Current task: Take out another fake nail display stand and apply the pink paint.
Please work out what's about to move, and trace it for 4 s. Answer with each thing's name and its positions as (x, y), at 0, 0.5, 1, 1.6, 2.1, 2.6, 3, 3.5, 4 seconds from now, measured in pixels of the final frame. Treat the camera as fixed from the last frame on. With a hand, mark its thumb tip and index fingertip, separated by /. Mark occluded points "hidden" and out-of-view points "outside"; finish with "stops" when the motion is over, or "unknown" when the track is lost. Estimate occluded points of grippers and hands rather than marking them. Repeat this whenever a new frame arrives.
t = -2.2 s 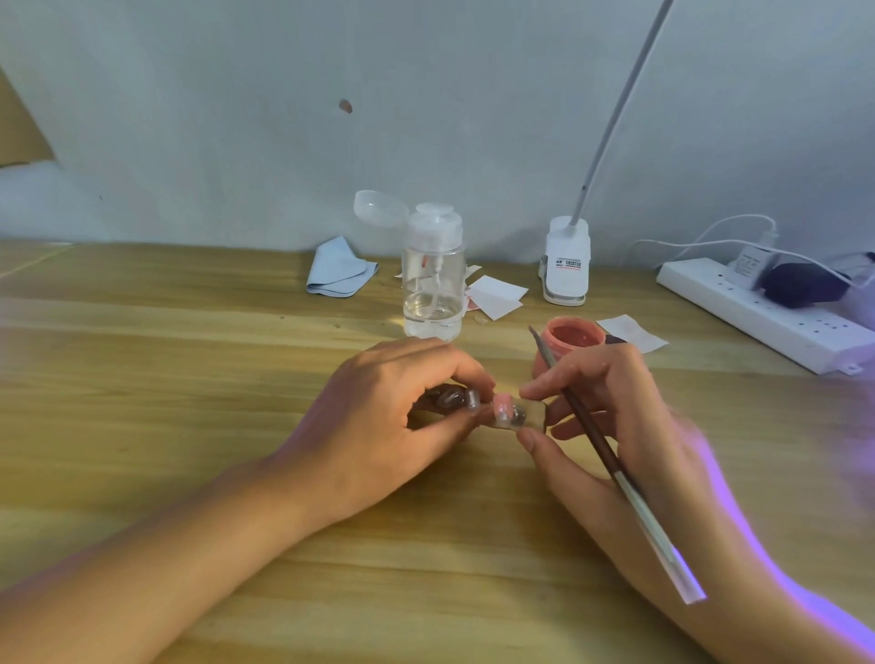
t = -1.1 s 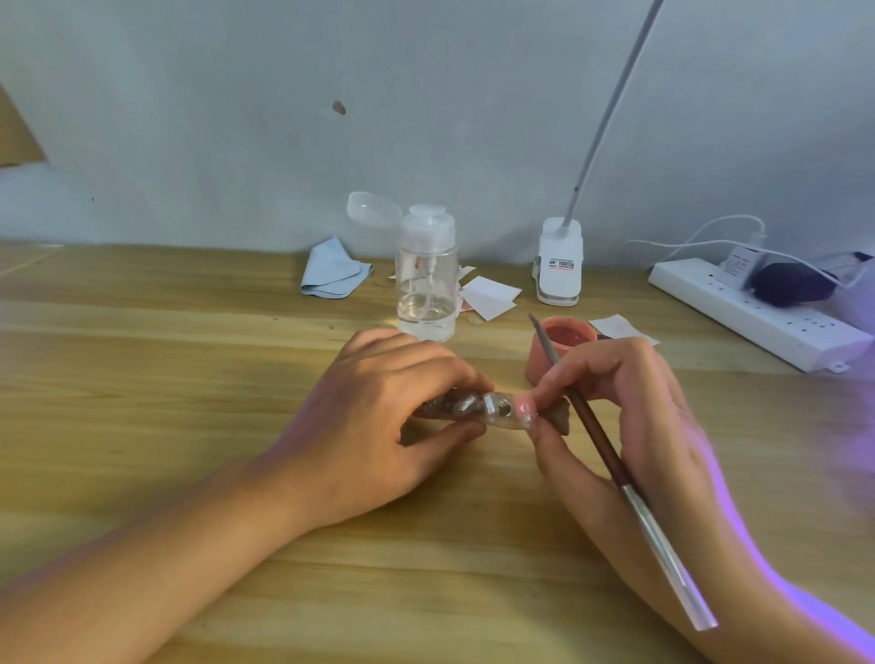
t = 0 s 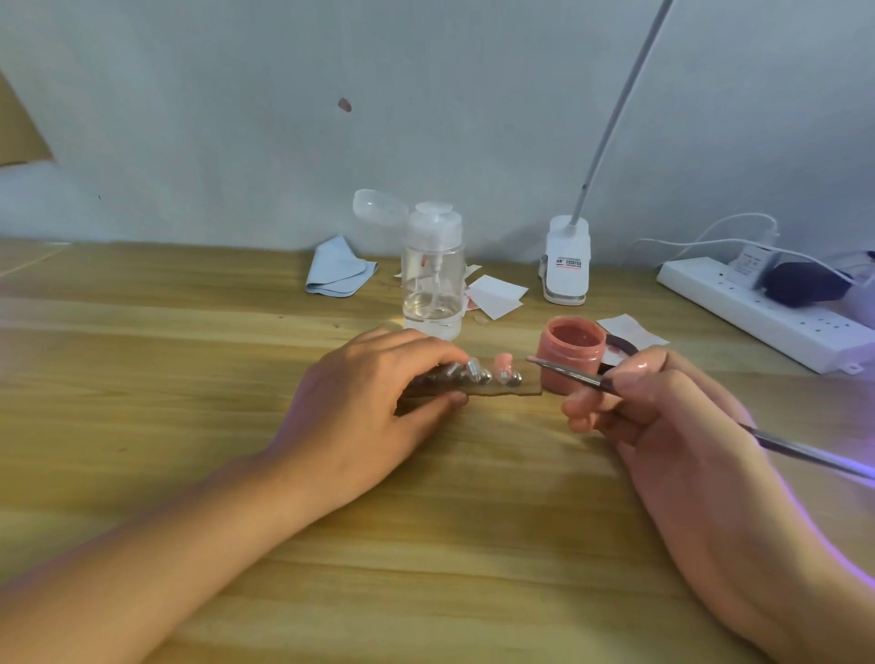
thin nail art brush: (711, 422) (707, 431) (711, 426) (707, 416) (696, 416) (692, 419) (692, 424) (697, 404) (716, 407)
right hand: (627, 391)/(624, 405) (597, 384)/(612, 405) (609, 378)/(621, 393) (607, 375)/(638, 406) (589, 371)/(618, 400) (585, 380)/(617, 405) (579, 388)/(609, 409) (630, 367)/(621, 355) (641, 370)/(639, 381)

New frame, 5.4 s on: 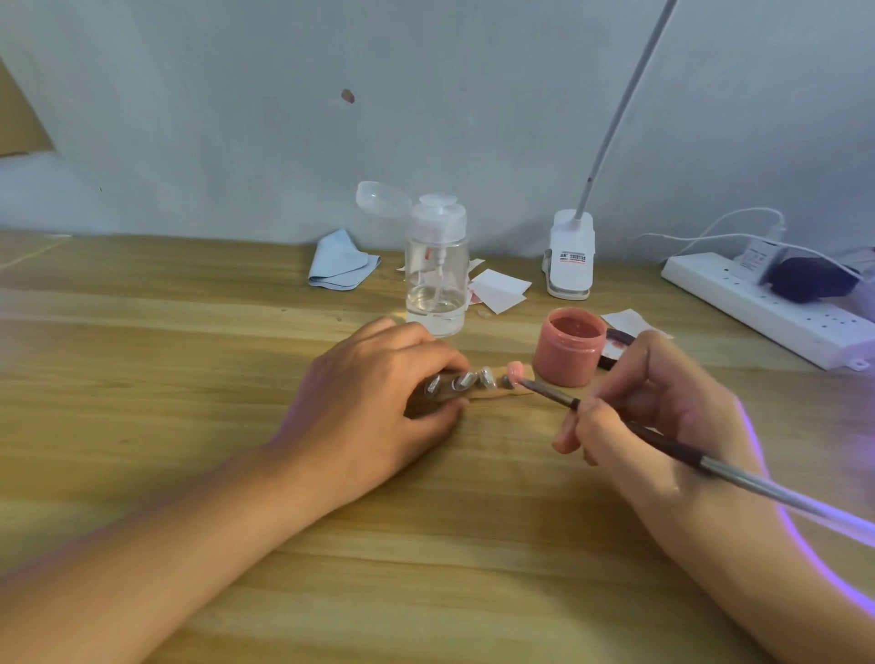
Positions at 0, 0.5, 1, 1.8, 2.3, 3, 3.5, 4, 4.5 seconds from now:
wooden fake nail display stand: (469, 385) (470, 385) (470, 384) (477, 368) (479, 371) (478, 372) (480, 371) (479, 372) (471, 388)
thin nail art brush: (697, 460) (701, 459) (707, 458) (705, 484) (697, 508) (699, 498) (703, 499) (685, 467) (682, 523)
right hand: (582, 412)/(593, 402) (590, 420)/(602, 408) (516, 402)/(529, 393) (588, 398)/(622, 373) (580, 447)/(599, 430) (586, 436)/(606, 418) (583, 435)/(604, 413) (597, 380)/(603, 356) (570, 460)/(588, 435)

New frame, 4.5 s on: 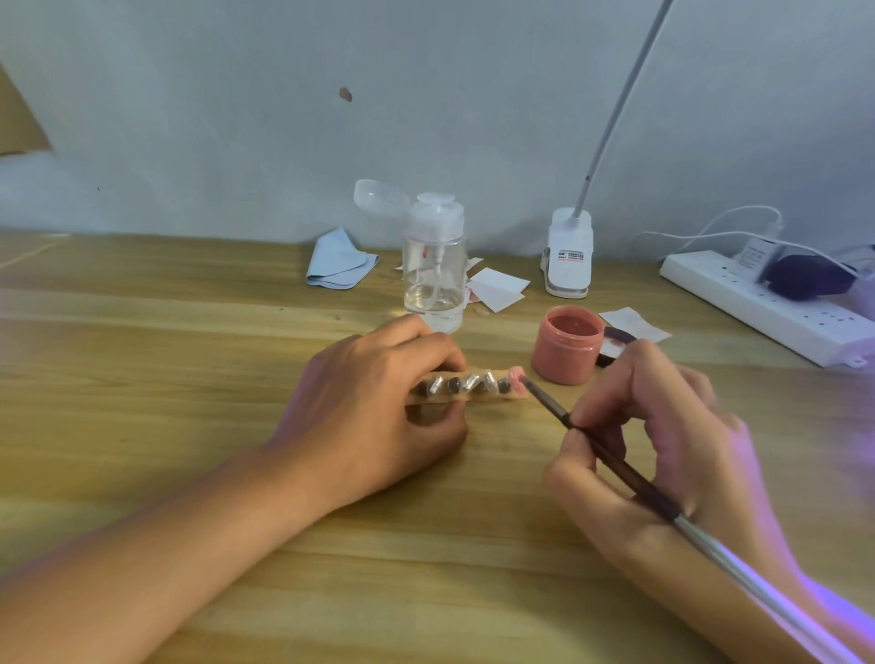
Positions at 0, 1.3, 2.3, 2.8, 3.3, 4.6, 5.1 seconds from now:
thin nail art brush: (680, 520) (674, 505) (673, 503) (679, 499) (691, 501) (707, 463) (696, 474)
right hand: (568, 457)/(585, 433) (561, 455)/(578, 431) (559, 450)/(574, 429) (563, 451)/(581, 432) (567, 440)/(586, 428) (588, 404)/(618, 408) (583, 414)/(607, 412)

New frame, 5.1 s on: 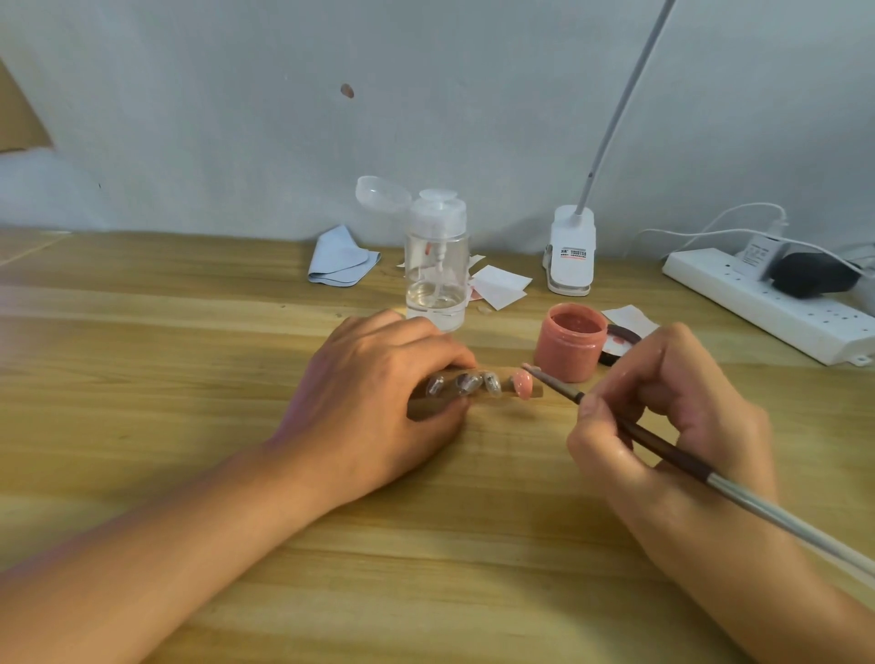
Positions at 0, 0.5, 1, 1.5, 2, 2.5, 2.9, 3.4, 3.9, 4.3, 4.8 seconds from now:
thin nail art brush: (700, 471) (706, 475) (694, 477) (685, 478) (699, 477) (701, 479) (705, 492) (706, 494) (696, 440) (693, 435) (683, 427)
left hand: (466, 397)/(473, 372) (465, 397)/(472, 371) (465, 397)/(473, 370) (465, 396)/(473, 371) (465, 397)/(472, 372) (469, 397)/(473, 372) (475, 399)/(471, 376) (472, 402)/(469, 381) (477, 413)/(472, 364) (474, 388)/(459, 386) (487, 404)/(466, 381)
right hand: (586, 411)/(610, 409) (589, 418)/(610, 404) (571, 418)/(597, 405) (562, 426)/(588, 411) (578, 419)/(603, 408) (582, 415)/(604, 405) (596, 430)/(611, 416) (598, 440)/(606, 422) (588, 372)/(606, 359) (602, 379)/(606, 354) (594, 373)/(604, 350)

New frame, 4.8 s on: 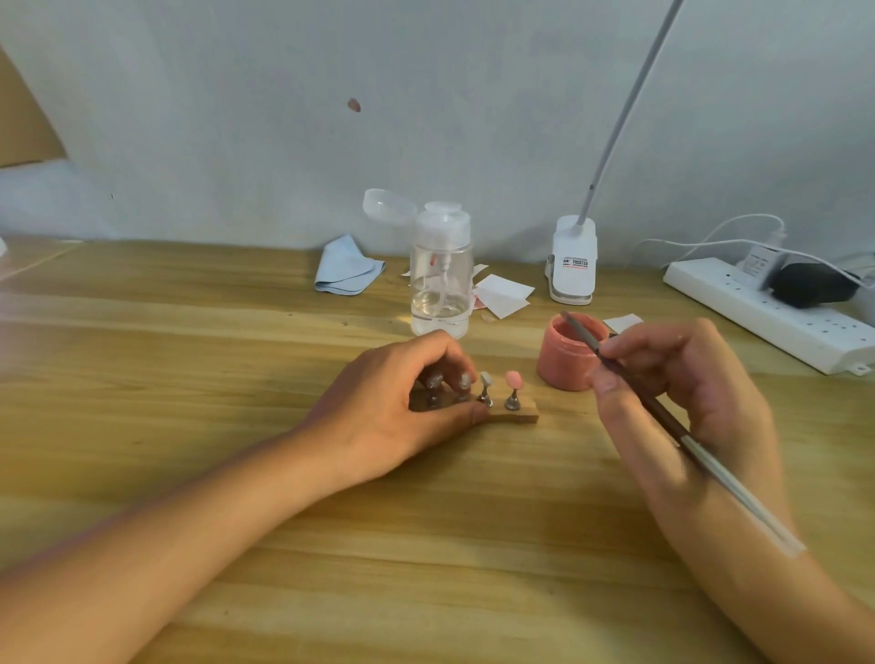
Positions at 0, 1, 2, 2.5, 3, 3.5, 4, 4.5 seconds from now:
thin nail art brush: (682, 435) (664, 423) (712, 396) (709, 392) (667, 420) (646, 513) (638, 497) (660, 511)
left hand: (491, 412)/(470, 389) (491, 398)/(482, 395) (470, 410)/(483, 383) (477, 413)/(489, 383) (477, 410)/(486, 383) (476, 410)/(492, 382) stops
right hand: (596, 383)/(605, 360) (585, 378)/(586, 359) (659, 368)/(669, 364) (657, 368)/(664, 367) (592, 382)/(589, 360) (549, 446)/(562, 430) (545, 443)/(562, 431) (553, 444)/(570, 443)

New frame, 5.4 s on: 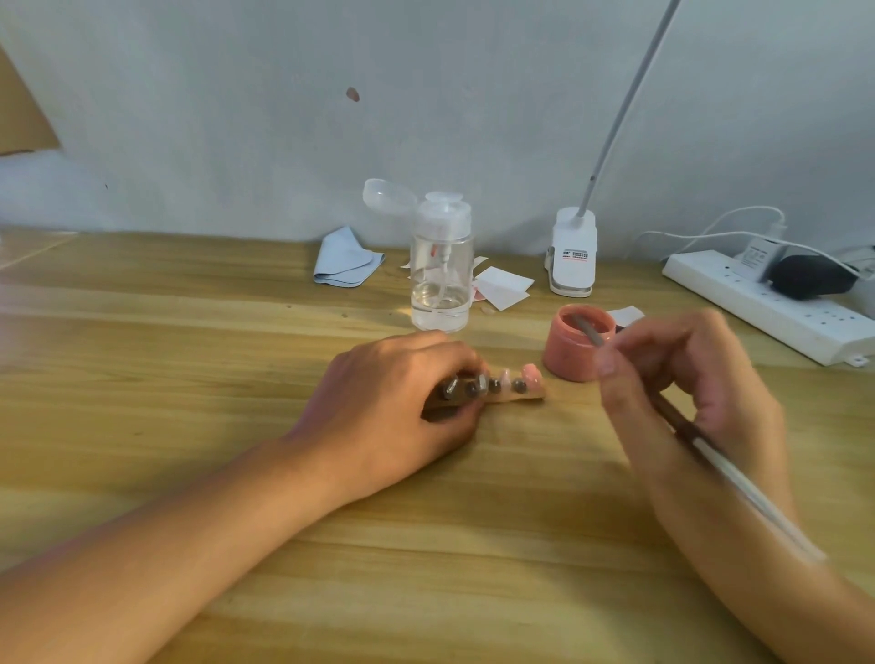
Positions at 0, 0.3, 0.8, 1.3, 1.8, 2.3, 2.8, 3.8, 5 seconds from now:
thin nail art brush: (694, 435) (710, 383) (706, 390) (702, 387) (702, 403) (661, 481) (660, 495) (668, 493) (678, 497)
pink paint jar: (578, 342) (578, 342) (598, 346) (595, 344) (584, 341) stops
right hand: (592, 357)/(614, 357) (656, 353)/(642, 331) (638, 362)/(631, 355) (642, 359)/(630, 345) (621, 355)/(606, 342) (552, 435)/(567, 418) (558, 450)/(570, 431) (556, 441)/(570, 430) (562, 442)/(576, 432)

